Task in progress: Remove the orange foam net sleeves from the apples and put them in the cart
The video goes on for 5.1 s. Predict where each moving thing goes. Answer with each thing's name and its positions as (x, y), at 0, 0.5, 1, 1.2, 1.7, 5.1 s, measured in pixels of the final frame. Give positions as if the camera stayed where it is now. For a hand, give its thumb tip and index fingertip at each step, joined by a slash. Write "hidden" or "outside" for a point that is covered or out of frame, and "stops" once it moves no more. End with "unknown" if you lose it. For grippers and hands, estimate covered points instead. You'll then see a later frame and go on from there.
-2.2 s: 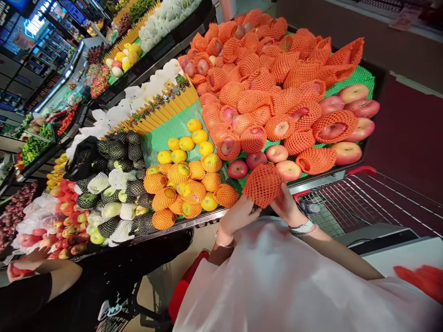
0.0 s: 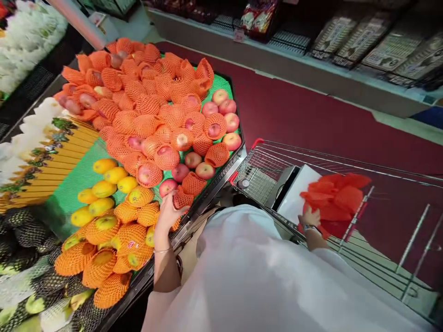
orange foam net sleeve: hidden hidden hidden (220, 179) (175, 233) (162, 234)
red apple: (168, 188) (168, 188) (168, 188) (168, 188) (168, 188) (163, 212)
left hand: (187, 205)/(179, 192) (191, 200)/(184, 193) (191, 202)/(186, 192) (191, 212)/(187, 200) (158, 258)/(168, 251) unknown

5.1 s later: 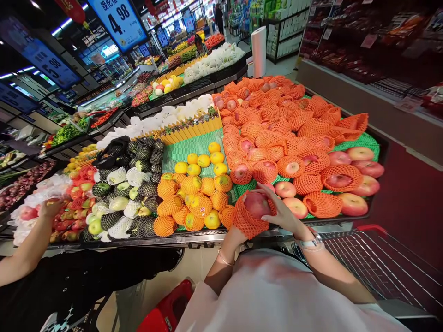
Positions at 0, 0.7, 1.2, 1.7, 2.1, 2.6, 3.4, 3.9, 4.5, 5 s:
orange foam net sleeve: (248, 219) (246, 215) (243, 209) (238, 214) (231, 215) (235, 219) (242, 212) (245, 211) (249, 195) (244, 193)
red apple: (256, 204) (250, 212) (250, 206) (242, 213) (235, 215) (235, 218) (242, 212) (245, 211) (249, 195) (244, 193)
right hand: (259, 218)/(257, 186) (256, 206)/(249, 197) (249, 211)/(255, 189) (245, 224)/(243, 200) (243, 219)/(238, 218) (242, 228)/(240, 218) (250, 220)/(247, 193) (251, 212)/(244, 195) (248, 199)/(252, 184) (242, 201)/(243, 184)

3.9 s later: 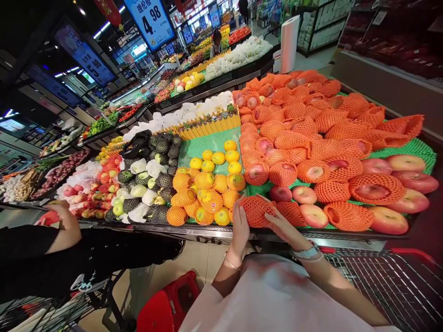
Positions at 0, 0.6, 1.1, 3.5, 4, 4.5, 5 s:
orange foam net sleeve: (256, 210) (262, 195) (257, 193) (258, 189) stops
red apple: (256, 210) (262, 195) (257, 193) (258, 189) stops
orange foam net sleeve: hidden hidden hidden hidden (440, 246) (324, 212) (276, 217)
left hand: (241, 206)/(245, 197) (247, 190)/(252, 185) (253, 191)/(252, 185) outside outside unknown
right hand: (262, 212)/(257, 194) (261, 198)/(266, 184) (254, 200)/(256, 183) unknown

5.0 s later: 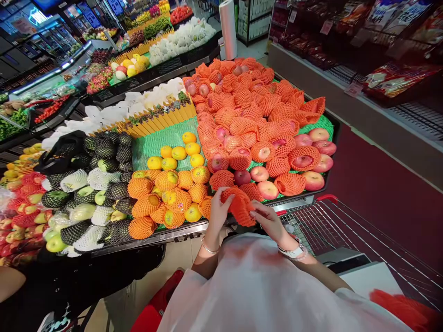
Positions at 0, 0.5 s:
right hand: (248, 213)/(245, 212) (268, 198)/(269, 195)

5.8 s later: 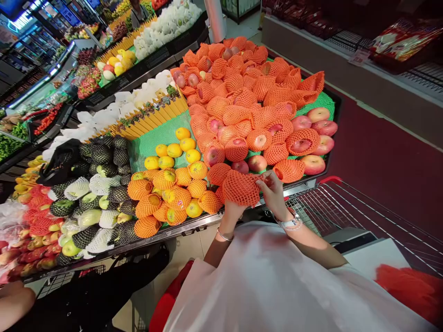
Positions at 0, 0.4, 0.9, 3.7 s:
orange foam net sleeve: (241, 188) (241, 184) (254, 186) (261, 178)
red-yellow apple: (241, 188) (241, 184) (254, 186) (261, 178)
left hand: (253, 199)/(241, 182) (252, 190)/(245, 178) (236, 191)/(229, 175) (248, 169)/(257, 167)
right hand: (255, 178)/(263, 181) (254, 183)/(250, 173) (259, 188)/(259, 170) (258, 191)/(265, 166)

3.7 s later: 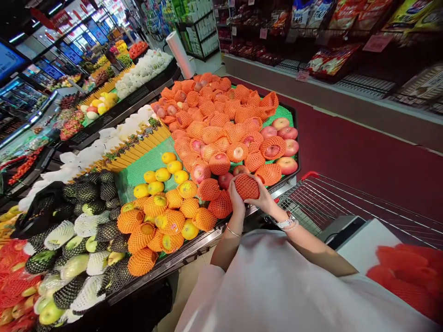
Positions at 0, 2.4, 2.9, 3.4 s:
orange foam net sleeve: (246, 186) (258, 183) stops
red-yellow apple: (246, 186) (258, 183) stops
left hand: (233, 181)/(240, 178) (306, 219)/(315, 221) (296, 205)/(302, 203) (240, 198)/(234, 189)

